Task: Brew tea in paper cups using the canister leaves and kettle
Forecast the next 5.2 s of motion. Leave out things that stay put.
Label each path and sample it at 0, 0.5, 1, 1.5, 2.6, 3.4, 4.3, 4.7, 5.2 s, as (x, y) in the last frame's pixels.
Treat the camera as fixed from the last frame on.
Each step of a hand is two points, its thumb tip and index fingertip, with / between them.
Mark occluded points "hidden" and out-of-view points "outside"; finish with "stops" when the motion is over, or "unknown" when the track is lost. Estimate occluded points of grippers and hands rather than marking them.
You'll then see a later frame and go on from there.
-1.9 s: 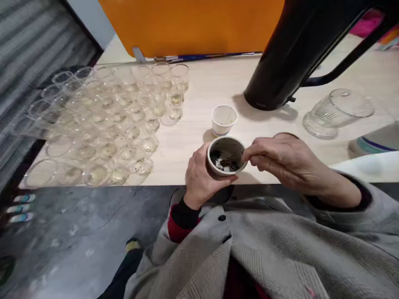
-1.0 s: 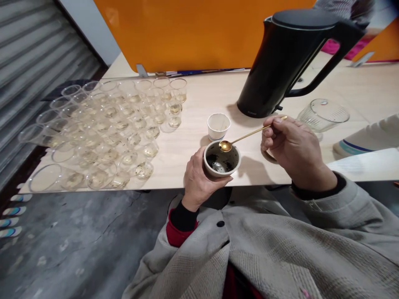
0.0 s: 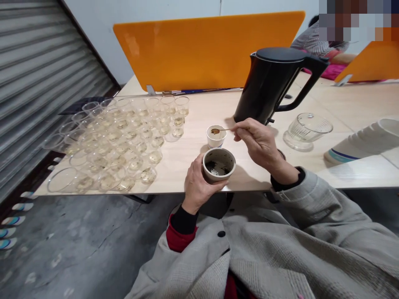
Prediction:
ceramic tea canister: (218, 167) (218, 167) (215, 166) (214, 166) (220, 166) (215, 168) (243, 105) (212, 112) (210, 117)
round wooden lid: (281, 155) (281, 155) (281, 155) (281, 155) (267, 157) (218, 165) (253, 86) (211, 101) (210, 108)
long gold spoon: (232, 130) (236, 126) (350, 113) (309, 130) (317, 133) stops
left hand: (226, 181)/(206, 154) (226, 180)/(206, 154) (223, 178)/(205, 153) (223, 177)/(205, 152) (229, 180)/(212, 152) (229, 180)/(211, 152) (233, 187)/(218, 155) (233, 186)/(219, 155) (230, 183)/(218, 156)
right hand: (236, 130)/(231, 134) (245, 120)/(239, 125) (376, 116)/(373, 115) (321, 125)/(316, 125) (254, 162)/(260, 144) (208, 181)/(206, 154) (231, 103)/(237, 72) (204, 111)/(206, 96) (205, 111)/(208, 97)

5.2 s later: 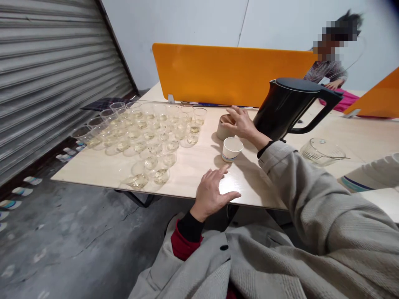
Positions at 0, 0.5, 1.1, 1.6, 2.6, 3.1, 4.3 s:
white paper cup with blue stripes: (231, 149) (230, 151) (229, 156) (230, 158) stops
black electric kettle: (284, 111) (284, 111) (284, 111) (284, 111) (278, 113) (290, 133) (306, 184)
left hand: (242, 195)/(232, 166) (232, 183)/(223, 159) (231, 183)/(223, 159) (230, 182)/(223, 160) (226, 179)/(218, 160) (220, 175)/(211, 160) (304, 212)/(271, 182)
right hand: (222, 123)/(226, 111) (233, 140)/(227, 140) (236, 146)/(231, 142) (233, 148)/(231, 152) (321, 98)/(314, 107) (339, 124)/(345, 134) (377, 134)/(386, 161)

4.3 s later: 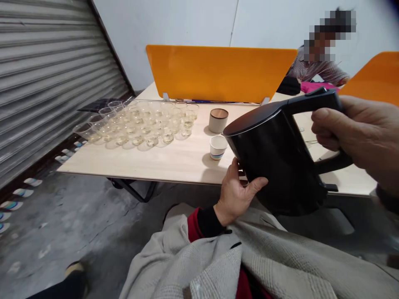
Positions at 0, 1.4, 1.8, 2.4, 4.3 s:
left hand: (270, 178)/(250, 161) (260, 169)/(249, 160) (259, 168)/(250, 162) (261, 169)/(251, 162) (211, 154)/(203, 145)
right hand: (310, 110)/(322, 131) (280, 108)/(298, 117) (277, 109)/(293, 125) (280, 109)/(296, 121) unknown

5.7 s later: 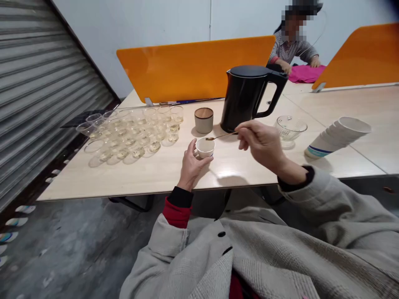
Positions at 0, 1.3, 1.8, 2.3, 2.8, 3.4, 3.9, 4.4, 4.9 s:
long gold spoon: (226, 135) (212, 142) (239, 131) (299, 122) (294, 131) stops
left hand: (212, 158)/(197, 138) (212, 156)/(204, 143) (211, 158)/(202, 142) (210, 158)/(197, 141) (208, 159)/(197, 143) (195, 161)/(193, 151) (201, 161)/(194, 151) stops
right hand: (240, 128)/(237, 135) (211, 132)/(213, 140) (254, 116)/(252, 125) (307, 117)/(305, 120) (297, 134)/(310, 122) (215, 161)/(222, 147) unknown

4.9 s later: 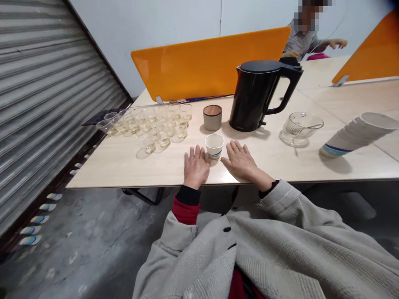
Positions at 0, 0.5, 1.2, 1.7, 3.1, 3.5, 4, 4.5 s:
white paper cup with blue stripes: (214, 147) (214, 147) (214, 147) (214, 147) (214, 146) (212, 146) (169, 143) (153, 134)
left hand: (208, 157)/(202, 148) (209, 157)/(202, 148) (209, 157)/(203, 148) (209, 158)/(203, 148) (223, 154)/(209, 137) (220, 152)/(209, 141) (176, 144)/(166, 139) (160, 134)/(151, 132)

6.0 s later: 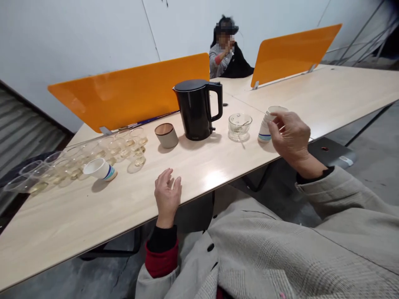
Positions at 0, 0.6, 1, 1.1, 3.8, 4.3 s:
stack of paper cups: (268, 125) (268, 125) (265, 127) (267, 127) hidden (275, 136)
white paper cup with blue stripes: hidden (274, 113) (273, 113) (272, 112) (179, 164) (179, 164)
right hand: (271, 122)/(269, 114) (276, 116)/(274, 116) stops

